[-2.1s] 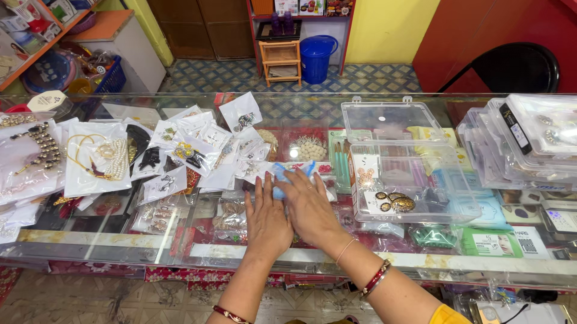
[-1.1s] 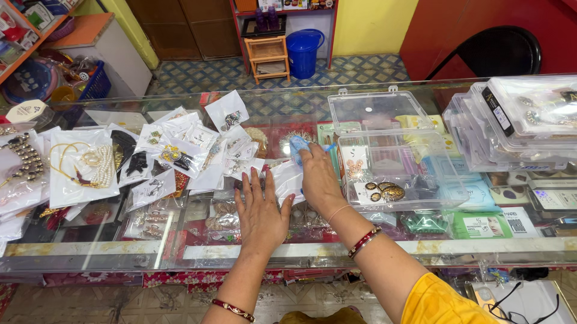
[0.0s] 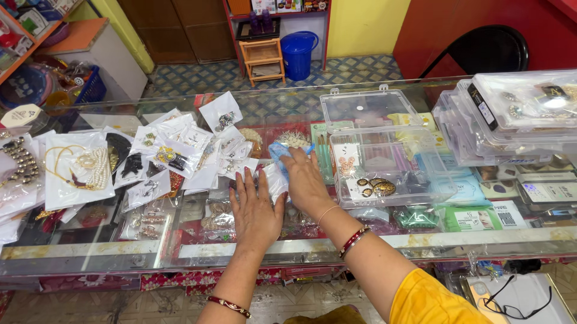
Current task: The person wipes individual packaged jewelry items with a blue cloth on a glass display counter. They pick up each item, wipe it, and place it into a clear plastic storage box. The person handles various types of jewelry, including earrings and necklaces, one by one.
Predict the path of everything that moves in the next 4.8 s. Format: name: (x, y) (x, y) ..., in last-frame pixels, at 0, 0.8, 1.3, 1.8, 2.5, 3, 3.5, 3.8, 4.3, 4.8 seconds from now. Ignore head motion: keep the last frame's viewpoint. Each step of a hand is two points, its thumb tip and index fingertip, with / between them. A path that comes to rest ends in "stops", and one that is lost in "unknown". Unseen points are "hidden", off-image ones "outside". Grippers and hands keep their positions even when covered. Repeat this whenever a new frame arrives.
blue cloth: (285, 156) (271, 157) (308, 156) (434, 197) stops
packet of round gold earrings: (274, 183) (272, 185) (281, 179) (268, 171) (321, 139) (374, 151) (381, 161) (377, 164) (377, 165) (382, 165)
left hand: (283, 194)/(259, 170) (280, 197)/(257, 170) (278, 192)/(266, 176) (266, 171)/(253, 171) (308, 139)/(299, 119) (357, 136)/(360, 136) (363, 167)/(366, 153) (378, 181)/(366, 159) (376, 184)/(363, 159) (369, 176)/(359, 146)
right hand: (294, 176)/(283, 154) (286, 189)/(269, 157) (310, 178)/(302, 145) (287, 187)/(279, 164) (342, 142)/(333, 139) (398, 133)/(387, 139) (394, 147)/(391, 153) (391, 163)/(391, 154) (392, 161)/(396, 149) (399, 151)/(405, 133)

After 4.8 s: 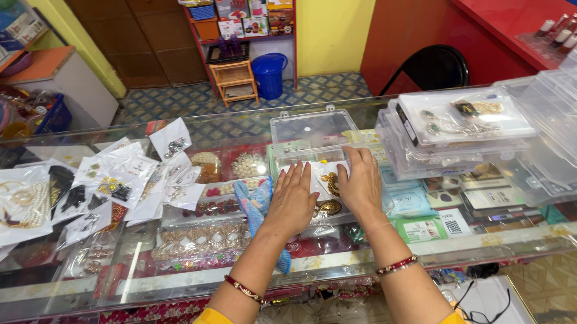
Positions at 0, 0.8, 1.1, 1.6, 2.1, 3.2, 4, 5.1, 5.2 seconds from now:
blue cloth: (256, 209) (247, 201) (235, 199) (239, 213) (235, 222) (249, 235) (201, 208) (208, 222) (212, 225)
packet of black and yellow earrings: (114, 188) (114, 188) (114, 188) (122, 179) (179, 185) (207, 192) (200, 203) (197, 198) (200, 196)
left hand: (316, 192)/(305, 163) (169, 200)/(154, 183) (170, 197)/(151, 186) (154, 194)/(130, 178) (153, 196)/(133, 213) (204, 191)/(192, 176) (207, 206)/(207, 194) (200, 205)/(209, 198) (200, 206)/(209, 198)
right hand: (341, 166)/(345, 148) (257, 221)/(236, 200) (242, 214)/(223, 194) (238, 214)/(225, 197) (221, 192)/(224, 170) (230, 192)/(240, 185) (210, 215)/(200, 189) (211, 229)/(195, 208) (216, 231)/(199, 217)

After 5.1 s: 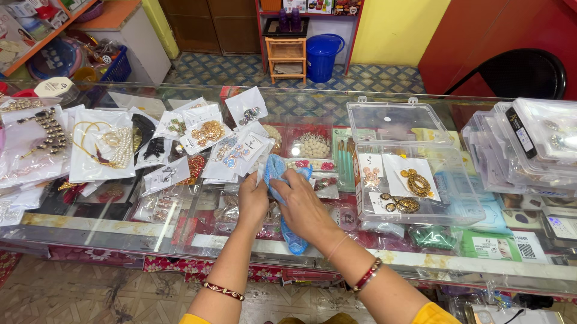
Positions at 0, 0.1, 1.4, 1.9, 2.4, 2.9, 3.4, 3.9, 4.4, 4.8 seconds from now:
blue cloth: (284, 196) (287, 199) (309, 177) (325, 177) (344, 170) (291, 178) (313, 175) (294, 172) (310, 166) (311, 173)
packet of black and yellow earrings: (262, 171) (265, 170) (279, 184) (285, 180) (302, 180) (316, 179) (291, 182) (277, 177) (293, 178) (289, 177)
left hand: (266, 178)/(274, 173) (265, 179)/(273, 173) (257, 175)/(270, 176) (257, 169)/(268, 168) (272, 206)/(293, 207) (275, 201)/(272, 193) (284, 196)/(277, 175) stops
right hand: (284, 203)/(272, 180) (289, 207)/(274, 190) (313, 202)/(303, 171) (322, 197)/(317, 171) (354, 173)/(356, 143) (291, 204)/(277, 177) (325, 191)/(311, 159) (293, 191)/(284, 171) (327, 167)/(320, 150) (323, 169)/(311, 156)

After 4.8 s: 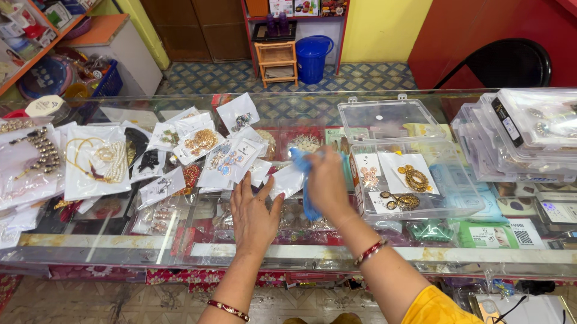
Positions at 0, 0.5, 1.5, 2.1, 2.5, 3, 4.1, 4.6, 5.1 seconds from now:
blue cloth: (307, 176) (312, 181) (319, 177) (353, 189) stops
packet of black and yellow earrings: (286, 181) (287, 179) (279, 177) (342, 143) (397, 158) (430, 173) stops
left hand: (282, 197)/(271, 179) (281, 196)/(269, 179) (242, 180)/(250, 176) (300, 155)/(312, 154) (387, 159)/(384, 150) (411, 167)/(409, 162) (411, 192)/(409, 167) (407, 184)/(406, 161) (403, 185)/(405, 159)
right hand: (318, 170)/(307, 158) (317, 184)/(309, 178) (314, 191)/(316, 162) (362, 146)/(359, 141) (424, 172)/(426, 173) (465, 188)/(468, 186) (424, 196)/(429, 179) (419, 193)/(424, 176) (417, 189)/(426, 170)

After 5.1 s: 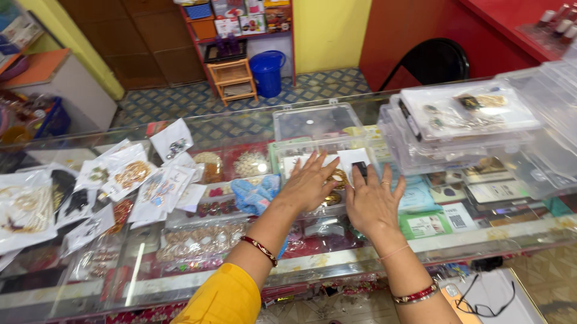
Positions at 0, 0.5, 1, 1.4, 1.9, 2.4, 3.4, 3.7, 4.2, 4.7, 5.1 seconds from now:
blue cloth: (256, 196) (236, 197) (237, 196) (240, 221) (249, 201) (201, 195) (228, 224) (242, 221) (213, 206) (218, 204) (248, 198)
packet of pastel blue and pink earrings: (171, 188) (171, 188) (171, 173) (228, 177) (231, 193) (207, 203) (228, 194) (230, 195) (225, 197) (223, 198) (233, 194)
left hand: (336, 184)/(337, 159) (221, 182)/(213, 155) (168, 184)/(163, 172) (223, 182)/(228, 176) (221, 205)/(220, 190) stops
right hand: (348, 186)/(356, 167) (255, 214)/(248, 177) (259, 214)/(243, 194) (233, 193)/(236, 177) (260, 193)/(253, 170) (233, 221)/(204, 190) (237, 219)/(228, 214) (251, 210)/(248, 204) (239, 206)/(222, 183) (233, 205)/(220, 181) (260, 193)/(253, 172)

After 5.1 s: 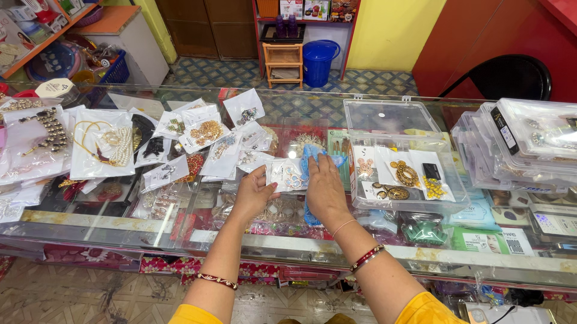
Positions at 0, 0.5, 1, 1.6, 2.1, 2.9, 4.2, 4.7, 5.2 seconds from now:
blue cloth: (313, 180) (284, 178) (307, 183) (318, 182) (318, 186) (283, 193) (296, 186) (312, 183) (275, 179)
packet of pastel blue and pink earrings: (288, 175) (280, 168) (282, 175) (282, 174) (279, 169) (269, 190) (281, 188) (288, 187) (275, 186)
left hand: (274, 185)/(271, 165) (272, 188)/(275, 168) (274, 186)/(272, 167) (269, 188)/(268, 170) (267, 182)/(267, 165) (272, 196)/(267, 179) (274, 195)/(268, 173) (275, 196)/(269, 174) (270, 199)/(265, 175)
right hand: (317, 178)/(313, 157) (294, 206)/(280, 189) (314, 201)/(306, 186) (327, 193)/(318, 173) (323, 194)/(318, 172) (289, 198)/(282, 173) (301, 190)/(295, 169) (321, 188)/(313, 165) (289, 208)/(275, 177)

